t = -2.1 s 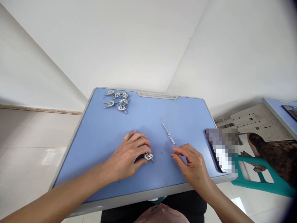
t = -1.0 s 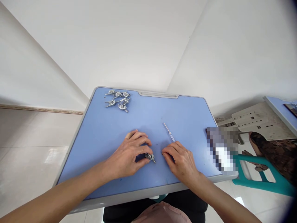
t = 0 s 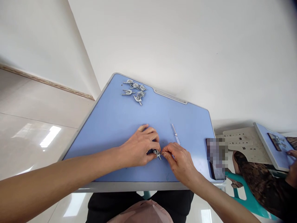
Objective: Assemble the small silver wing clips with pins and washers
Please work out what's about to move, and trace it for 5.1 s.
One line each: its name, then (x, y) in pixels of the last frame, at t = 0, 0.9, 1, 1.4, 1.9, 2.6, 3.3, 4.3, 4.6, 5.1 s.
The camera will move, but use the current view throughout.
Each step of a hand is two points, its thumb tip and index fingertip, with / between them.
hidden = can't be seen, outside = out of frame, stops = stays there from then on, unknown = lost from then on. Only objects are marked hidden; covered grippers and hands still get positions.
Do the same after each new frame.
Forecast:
clear-handled small screwdriver: (176, 134) (176, 134) (176, 135) (179, 152) (176, 153) (175, 151) (174, 151) (169, 148) (167, 152) (170, 149)
right hand: (164, 151)/(163, 156) (175, 144)/(175, 144) (177, 144)/(178, 139) (191, 155)/(180, 150) (193, 156)/(178, 152) (193, 156)/(179, 153) (193, 157)/(178, 153) (173, 146)/(176, 145) (173, 150)/(179, 151) (170, 147)/(178, 146)

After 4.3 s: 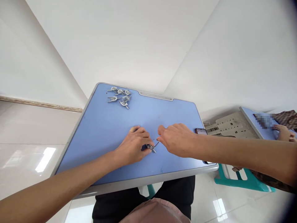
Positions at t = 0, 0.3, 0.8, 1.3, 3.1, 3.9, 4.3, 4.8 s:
small silver wing clip: (150, 147) (151, 147) (151, 147) (151, 147) (157, 145) (150, 138) stops
clear-handled small screwdriver: (158, 142) (156, 146) (159, 142) (161, 143) hidden (170, 139) (166, 135) (163, 135)
left hand: (149, 147)/(152, 148) (149, 147)/(151, 149) (150, 147)/(152, 148) (149, 147)/(153, 148) (149, 147)/(149, 139) (150, 143)/(154, 135) (152, 139)/(154, 138) (152, 138)/(153, 138)
right hand: (161, 139)/(164, 138) (161, 142)/(167, 142) (159, 141)/(166, 138) (162, 144)/(163, 140) (159, 143)/(160, 139) (173, 139)/(169, 138) (170, 134)/(166, 136) (168, 137)/(166, 139)

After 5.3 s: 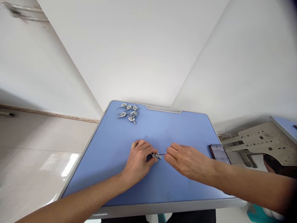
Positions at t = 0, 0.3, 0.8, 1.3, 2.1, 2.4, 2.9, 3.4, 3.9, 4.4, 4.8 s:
small silver wing clip: (156, 155) (156, 156) (156, 156) (155, 156) (155, 154) (153, 153) (152, 155) (151, 159) (151, 162) stops
clear-handled small screwdriver: (164, 154) (168, 152) (164, 155) (167, 154) hidden hidden hidden (185, 179) (181, 169) (176, 157) (172, 156)
left hand: (155, 156)/(158, 155) (156, 157)/(159, 155) (155, 156)/(158, 155) (156, 157)/(159, 155) (155, 156)/(157, 156) (155, 155)/(155, 155) (145, 163)/(153, 157) (147, 159)/(159, 144) (152, 163)/(152, 162) (151, 163)/(154, 163) (151, 164)/(153, 164)
right hand: (177, 158)/(170, 163) (180, 155)/(167, 152) (172, 157)/(169, 164) (172, 155)/(161, 156) (163, 154)/(160, 154) (158, 152)/(158, 154) (155, 150)/(153, 144) (150, 170)/(157, 167) (157, 162)/(157, 165) (178, 156)/(171, 149) (178, 165)/(170, 157)

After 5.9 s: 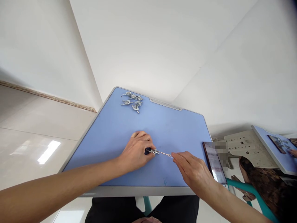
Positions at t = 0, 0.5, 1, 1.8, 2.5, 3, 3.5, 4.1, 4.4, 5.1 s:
clear-handled small screwdriver: (171, 156) (171, 148) (170, 153) (167, 150) (163, 147) (165, 148) (165, 149) (163, 150) (164, 150) (167, 147)
right hand: (180, 160)/(171, 156) (172, 150)/(175, 155) (174, 153)/(174, 155) (173, 154)/(170, 149) (164, 148)/(173, 149) (170, 152)/(166, 149) (167, 149)/(173, 148) (164, 149)/(170, 147) (165, 150)/(171, 149) (168, 148)/(170, 148)

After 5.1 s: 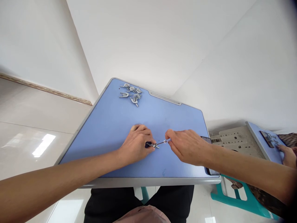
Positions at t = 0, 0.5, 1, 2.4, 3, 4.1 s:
clear-handled small screwdriver: (166, 141) (165, 142) (166, 142) (172, 134) (160, 139) (166, 139)
right hand: (168, 141)/(169, 141) (166, 141)/(174, 144) (165, 141)/(169, 140) (173, 137)/(166, 134) (159, 144)/(157, 146) (164, 144)/(161, 145)

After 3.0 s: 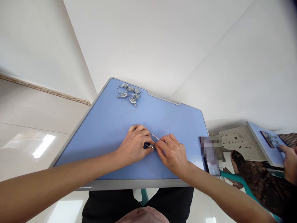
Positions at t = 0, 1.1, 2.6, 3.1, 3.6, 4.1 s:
clear-handled small screwdriver: (159, 140) (165, 140) (161, 143) stops

